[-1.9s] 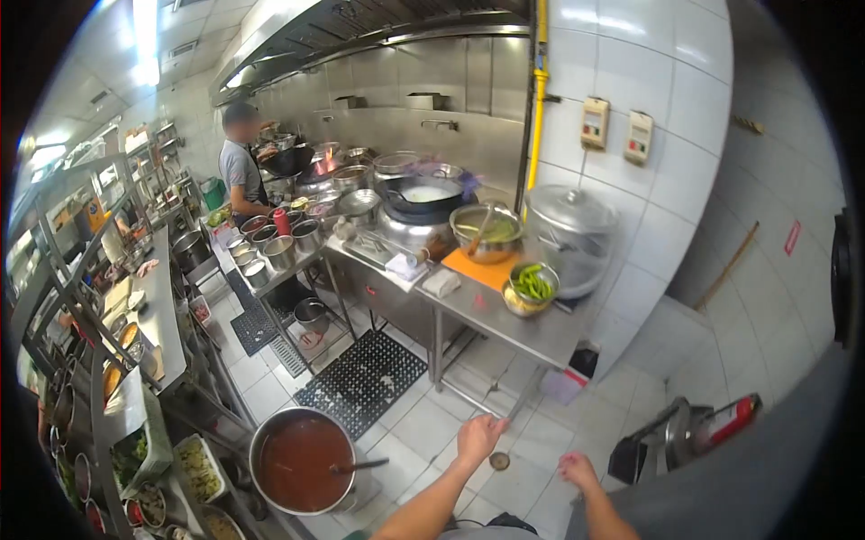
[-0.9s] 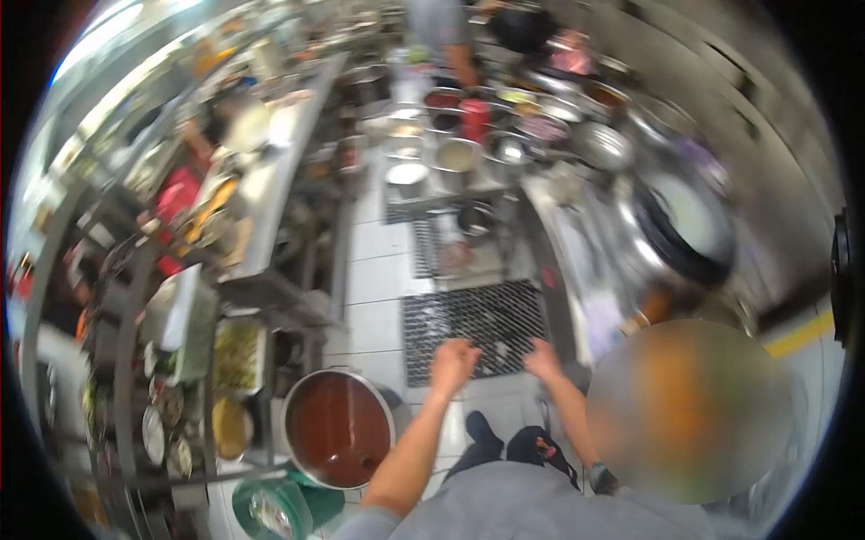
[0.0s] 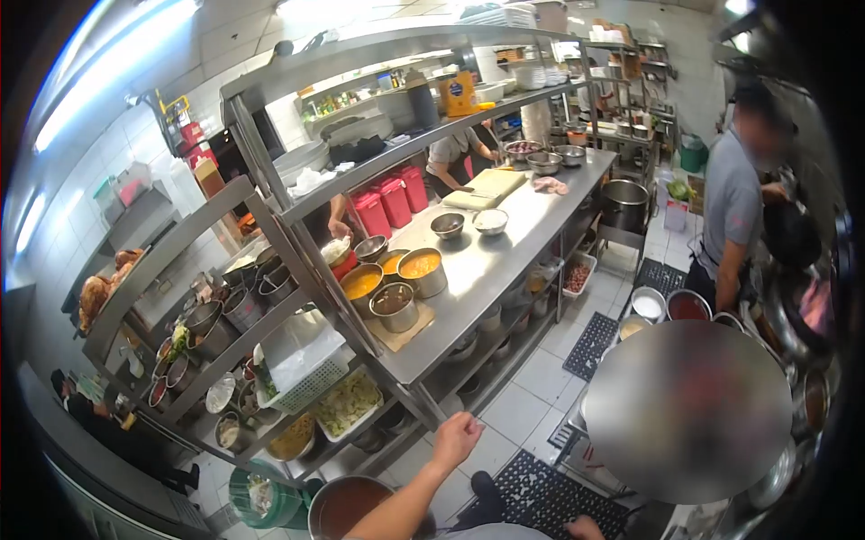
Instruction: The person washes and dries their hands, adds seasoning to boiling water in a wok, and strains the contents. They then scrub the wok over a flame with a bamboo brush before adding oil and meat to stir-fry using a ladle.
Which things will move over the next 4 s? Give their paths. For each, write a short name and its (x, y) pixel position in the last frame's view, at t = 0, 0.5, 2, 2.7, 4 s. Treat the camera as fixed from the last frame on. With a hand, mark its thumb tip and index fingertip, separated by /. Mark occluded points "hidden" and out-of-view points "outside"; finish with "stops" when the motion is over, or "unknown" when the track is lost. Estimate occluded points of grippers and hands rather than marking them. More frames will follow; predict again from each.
gray towel: (346, 124) (346, 124) hidden (517, 246) (636, 455)
left hand: (484, 428)/(470, 430) (426, 375)/(411, 385) unknown
right hand: (560, 529)/(572, 526) (460, 258)/(463, 252) unknown

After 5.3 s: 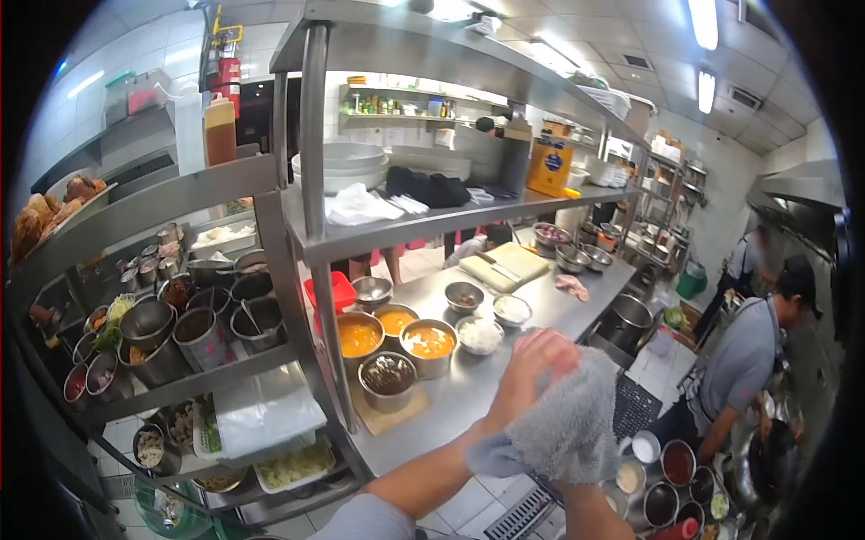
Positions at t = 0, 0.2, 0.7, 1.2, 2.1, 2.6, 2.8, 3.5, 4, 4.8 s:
gray towel: (561, 425) (556, 297) (426, 146) (436, 142) stops
crumpled white tissue: (357, 200) (357, 200) (357, 200) (363, 134) hidden hidden hidden hidden hidden hidden
white paper towel: (365, 213) (365, 213) (365, 213) (365, 213) (367, 354) (375, 448) (482, 480) (630, 495) (593, 408) (582, 431)
left hand: (577, 378)/(576, 360) (528, 354)/(517, 291) (355, 277)/(354, 243) (367, 159)/(370, 142) (120, 494)/(114, 504) (382, 407)/(393, 357) (487, 472)/(551, 403) (610, 464)/(651, 380) (483, 424)/(600, 375) (501, 436)/(599, 384)
right hand: (532, 438)/(553, 394) (512, 288)/(527, 246) (435, 128)/(442, 119) (371, 174)/(370, 169) (388, 274)/(398, 254) (363, 465)/(370, 429) (474, 503)/(456, 468) (641, 468)/(632, 474) (572, 440)/(577, 418) (555, 436)/(566, 423)

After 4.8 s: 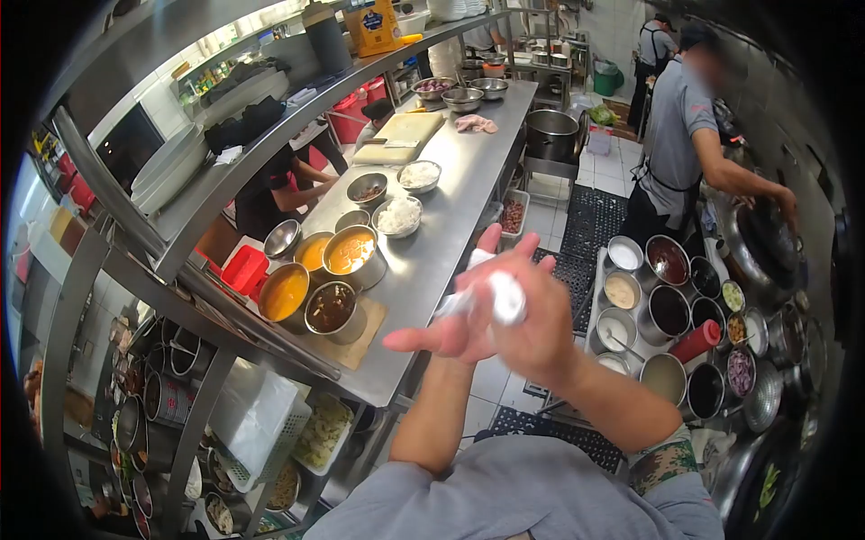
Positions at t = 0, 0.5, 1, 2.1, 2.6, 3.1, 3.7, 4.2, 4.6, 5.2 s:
white paper towel: (495, 294) (580, 339) hidden hidden hidden hidden hidden hidden hidden hidden
beige folded cloth: hidden hidden hidden hidden (713, 447) (713, 447) (713, 447) (716, 449) (717, 450) (745, 494)
left hand: (393, 344)/(497, 223) (543, 353)/(517, 197) (593, 14)/outside (146, 161)/(142, 148) unknown
right hand: (459, 316)/(465, 294) (603, 254)/(593, 304) (488, 322)/(456, 321) (587, 384)/(559, 370) unknown

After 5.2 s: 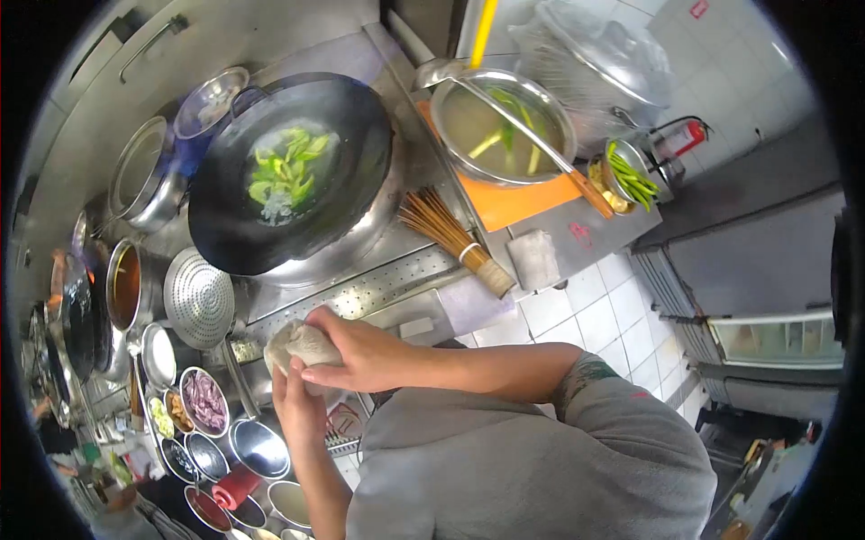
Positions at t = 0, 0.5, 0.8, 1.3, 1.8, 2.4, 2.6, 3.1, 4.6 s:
beige folded cloth: (303, 350) (346, 355) (385, 359) (298, 369) (285, 360) (284, 363) (290, 368) (276, 371) hidden
left hand: (296, 358)/(293, 335) (328, 351)/(332, 327) (380, 369)/(369, 333) (291, 362)/(283, 352) (304, 356)/(279, 355) (305, 360)/(274, 360) (306, 363)/(275, 359) (278, 368)/(278, 358) unknown
right hand: (313, 372)/(312, 315) (345, 374)/(350, 352) (464, 371)/(437, 350) (580, 234)/(580, 233) outside (170, 89)/(171, 80) (287, 124)/(278, 104) (538, 176)/(537, 168) outside

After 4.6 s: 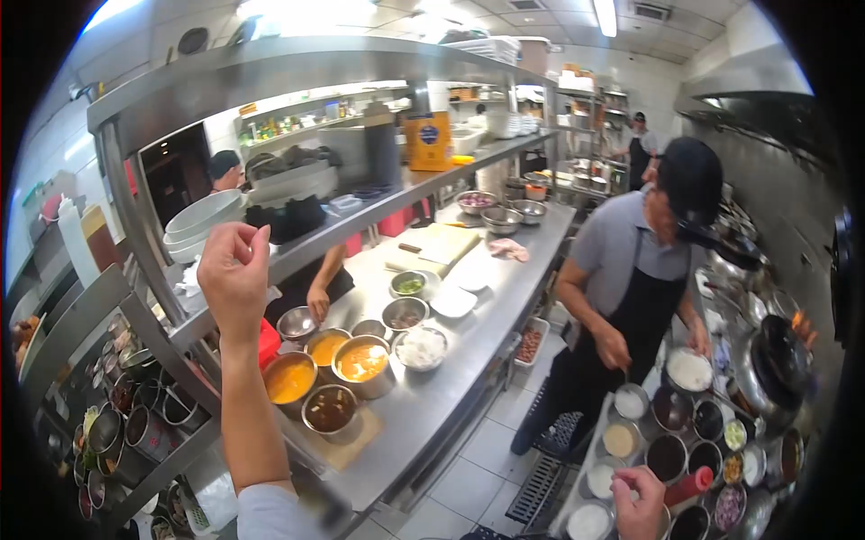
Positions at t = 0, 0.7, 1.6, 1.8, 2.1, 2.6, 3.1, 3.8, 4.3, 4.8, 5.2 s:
yellow box of white powder: (428, 140) (428, 140) (428, 140) (424, 141) (428, 143) (456, 114) (510, 356) outside hidden hidden hidden
left hand: (267, 232)/(250, 259) (260, 244)/(259, 245) (228, 247)/(219, 237) (210, 260)/(206, 245) (204, 267)/(203, 266) (214, 243)/(203, 258) (368, 417)/(307, 384) outside unknown
right hand: (621, 482)/(623, 475) (358, 240)/(356, 226) (435, 122)/(463, 109) (423, 127)/(453, 111) (424, 127)/(439, 121) (460, 101)/(481, 99) (524, 362)/(555, 327) unknown

